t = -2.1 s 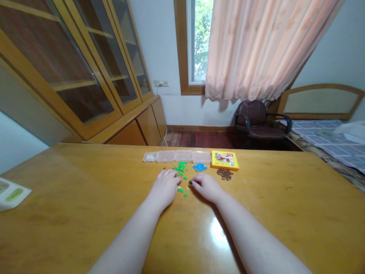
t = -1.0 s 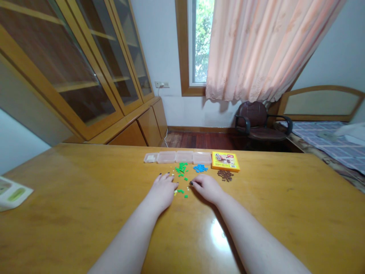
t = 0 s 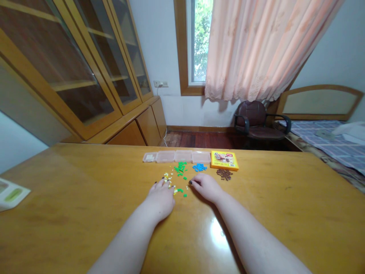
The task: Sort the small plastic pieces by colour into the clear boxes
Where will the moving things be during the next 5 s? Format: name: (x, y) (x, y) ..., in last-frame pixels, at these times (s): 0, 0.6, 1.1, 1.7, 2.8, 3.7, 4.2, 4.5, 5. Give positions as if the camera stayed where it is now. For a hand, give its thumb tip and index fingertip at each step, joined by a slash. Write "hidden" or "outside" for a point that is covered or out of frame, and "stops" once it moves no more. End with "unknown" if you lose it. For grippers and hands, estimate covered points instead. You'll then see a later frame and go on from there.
cream plastic pieces: (168, 180) (168, 178) hidden hidden (162, 186) stops
left hand: (172, 196)/(174, 189) (169, 187)/(173, 174) (178, 184)/(173, 171) (178, 184)/(166, 172) (167, 202)/(170, 190) (166, 199)/(174, 187) (167, 197)/(170, 186) (166, 199)/(170, 187) (166, 204)/(170, 191)

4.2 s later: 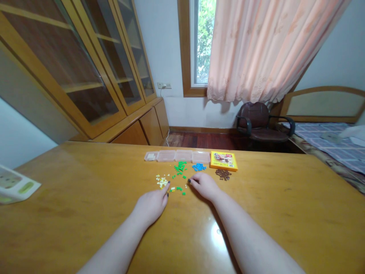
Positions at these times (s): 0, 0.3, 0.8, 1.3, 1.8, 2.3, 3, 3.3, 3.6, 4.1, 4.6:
left hand: (166, 194)/(170, 185) (166, 196)/(170, 186) (165, 201)/(169, 189) (166, 200)/(170, 190) (170, 194)/(172, 183) (175, 195)/(177, 185) (172, 192)/(178, 183) (175, 193)/(180, 188) (174, 187)/(176, 178) (176, 185)/(179, 176) (180, 186)/(182, 178)
right hand: (190, 180)/(191, 186) (190, 180)/(191, 185) (190, 180)/(190, 185) (190, 181)/(190, 185) (190, 180)/(191, 186) (191, 180)/(191, 186) (190, 180)/(191, 186) (191, 180)/(190, 184) (191, 180)/(190, 182) (186, 190)/(182, 178) (187, 185)/(184, 180)

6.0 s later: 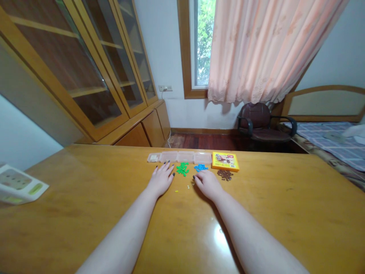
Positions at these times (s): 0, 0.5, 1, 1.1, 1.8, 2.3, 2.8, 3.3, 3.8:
left hand: (173, 174)/(173, 166) (173, 186)/(169, 171) (174, 184)/(170, 170) (171, 181)/(165, 169) stops
right hand: (196, 177)/(196, 182) (192, 184)/(188, 186) (193, 184)/(186, 180) (196, 180)/(189, 177) (190, 185)/(186, 182) (191, 182)/(188, 180) stops

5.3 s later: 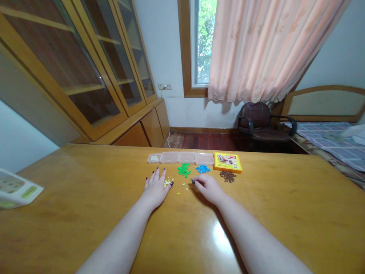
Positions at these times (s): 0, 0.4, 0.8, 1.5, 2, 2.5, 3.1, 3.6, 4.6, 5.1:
cream plastic pieces: (168, 183) (168, 183) (168, 183) (172, 185) hidden hidden (171, 168) stops
left hand: (170, 182)/(164, 170) (179, 190)/(176, 174) (193, 209)/(191, 186) (177, 200)/(165, 183) (182, 186)/(175, 172) (179, 184)/(169, 170) (180, 180)/(168, 168) (168, 191)/(163, 182) (167, 185)/(168, 177) (153, 173)/(153, 167)
right hand: (194, 182)/(191, 183) (194, 184)/(190, 183) (194, 182)/(190, 183) (194, 182)/(191, 184) (194, 182)/(192, 185) (194, 181)/(193, 187) (195, 184)/(194, 190) (189, 177)/(191, 183) (184, 180)/(186, 185) (184, 180)/(186, 185)

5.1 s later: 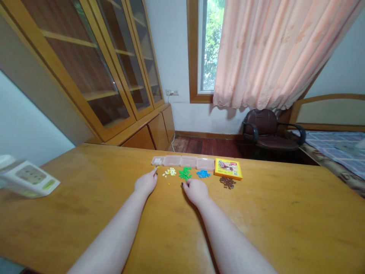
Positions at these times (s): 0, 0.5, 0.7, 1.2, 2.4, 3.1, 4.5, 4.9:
small yellow plastic piece: (169, 183) (170, 183) (169, 185) (157, 170) hidden hidden hidden hidden
left hand: (156, 175)/(157, 170) (166, 189)/(172, 184) (166, 189)/(171, 186) (156, 176)/(158, 171) (166, 180)/(168, 171) (161, 176)/(161, 170) (157, 178)/(162, 173) (162, 179)/(166, 174)

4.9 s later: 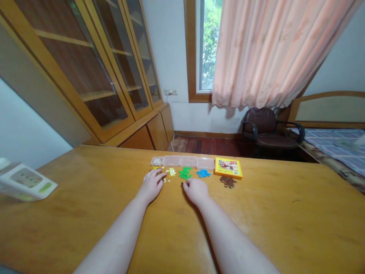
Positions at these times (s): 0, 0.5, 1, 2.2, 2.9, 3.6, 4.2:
left hand: (161, 179)/(166, 174) (164, 180)/(168, 176) (168, 182)/(171, 174) (164, 185)/(167, 177) (160, 178)/(163, 173) (169, 180)/(170, 172) (166, 180)/(169, 174)

